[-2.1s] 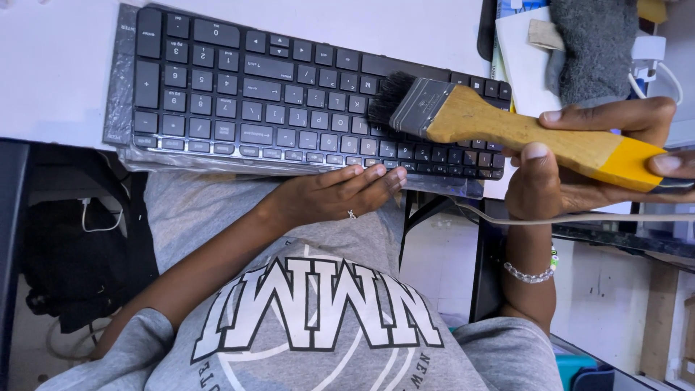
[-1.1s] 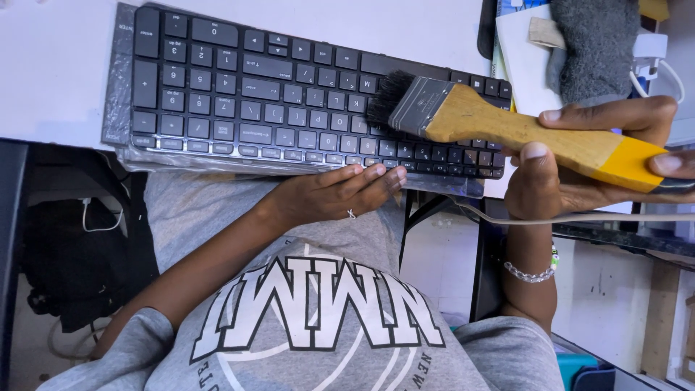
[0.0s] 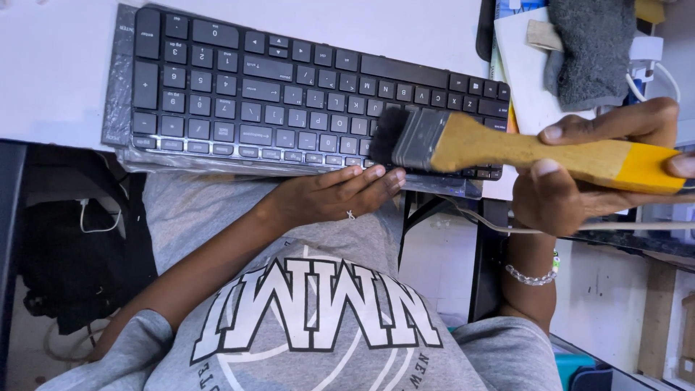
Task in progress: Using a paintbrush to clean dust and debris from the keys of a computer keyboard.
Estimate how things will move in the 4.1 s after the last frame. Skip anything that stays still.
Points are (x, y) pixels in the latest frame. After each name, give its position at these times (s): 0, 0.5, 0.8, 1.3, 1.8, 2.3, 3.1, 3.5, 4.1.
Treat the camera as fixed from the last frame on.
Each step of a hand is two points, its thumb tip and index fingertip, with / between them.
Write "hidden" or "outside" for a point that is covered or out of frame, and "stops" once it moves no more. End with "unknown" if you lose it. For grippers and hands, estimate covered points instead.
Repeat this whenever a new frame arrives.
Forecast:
wooden paintbrush with black bristles: (521, 151) (525, 154) (526, 151) (525, 152) (526, 152) (526, 153) (525, 155) (497, 124) (433, 172)
right hand: (542, 136)/(594, 116) (563, 148)/(659, 147) (565, 146)/(666, 139) (570, 151)/(611, 164) (563, 152)/(571, 173) (555, 155)/(550, 180) (571, 159)/(594, 177) (522, 131)/(581, 113) (479, 183)/(517, 181)

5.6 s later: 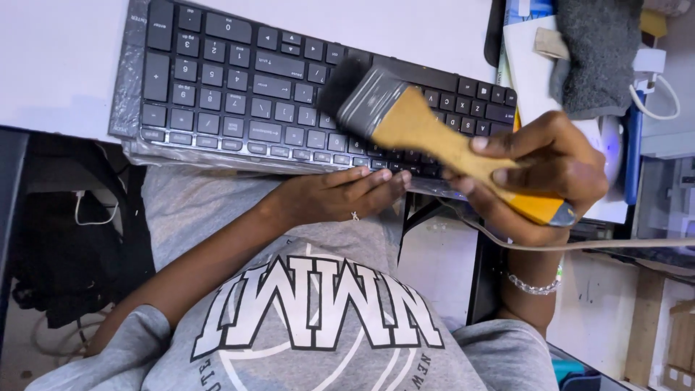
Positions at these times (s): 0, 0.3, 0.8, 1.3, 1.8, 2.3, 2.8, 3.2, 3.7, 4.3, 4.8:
wooden paintbrush with black bristles: (440, 142) (436, 111) (428, 113) (424, 115) (404, 172) (405, 171) (405, 171) (405, 172) (405, 172) (415, 155) (421, 153)
right hand: (473, 181)/(507, 181) (455, 156)/(498, 158) (443, 144)/(447, 115) (429, 154)/(431, 128) (426, 206)/(421, 180) (425, 206)/(419, 183) (425, 205)/(420, 183) (424, 206)/(420, 182) (425, 207)/(418, 183) (441, 195)/(435, 178) (440, 187)/(436, 165)

